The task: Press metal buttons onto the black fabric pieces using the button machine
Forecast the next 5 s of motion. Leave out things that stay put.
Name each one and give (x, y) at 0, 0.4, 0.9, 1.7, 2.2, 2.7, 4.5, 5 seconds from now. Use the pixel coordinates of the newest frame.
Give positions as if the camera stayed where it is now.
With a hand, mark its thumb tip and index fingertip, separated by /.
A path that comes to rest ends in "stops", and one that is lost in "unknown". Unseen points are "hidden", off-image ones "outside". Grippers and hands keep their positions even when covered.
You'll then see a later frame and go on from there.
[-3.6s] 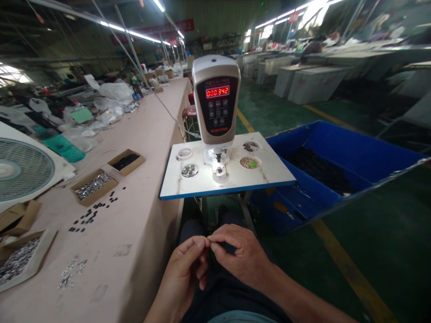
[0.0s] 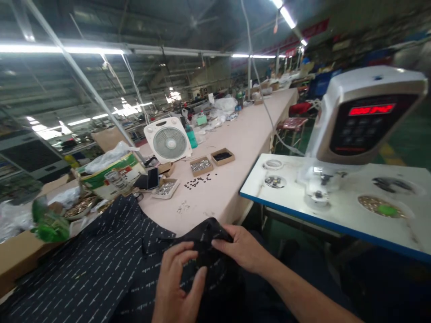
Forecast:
black fabric piece with white print: (185, 278) (249, 263) (267, 275) (262, 279) (266, 295) (272, 300) hidden hidden
left hand: (198, 264)/(196, 250) (237, 235)/(239, 240) (261, 224)/(256, 231) (255, 239)/(257, 244) (261, 271)/(260, 273) (267, 272)/(270, 274) unknown
right hand: (211, 244)/(208, 245) (277, 220)/(279, 204) (275, 244)/(275, 241) (268, 251)/(266, 243) (287, 283)/(285, 284) (288, 285)/(279, 279) (199, 201)/(198, 202) (192, 187)/(191, 189)

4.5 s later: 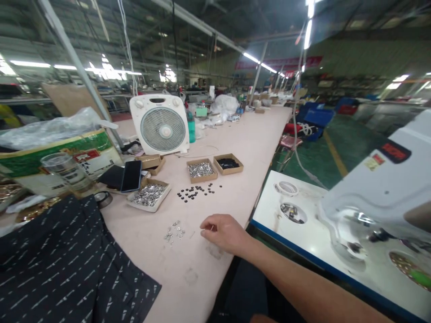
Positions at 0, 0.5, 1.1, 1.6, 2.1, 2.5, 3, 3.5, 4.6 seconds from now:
small black metal button: hidden (188, 197) (234, 270) outside outside outside outside outside hidden
right hand: (204, 233)/(201, 232) (188, 199)/(186, 201) (230, 247)/(233, 245) outside outside outside outside outside outside

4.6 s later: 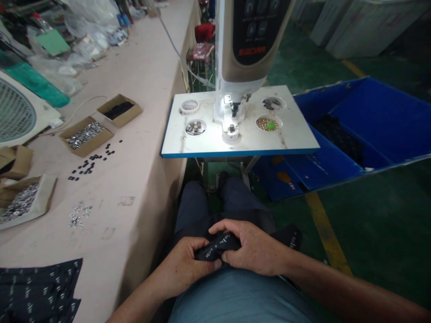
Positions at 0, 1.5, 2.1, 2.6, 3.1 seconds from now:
right hand: (227, 256)/(209, 234) (227, 267)/(210, 239) (226, 259)/(208, 235) (227, 253)/(208, 231) (227, 254)/(207, 232)

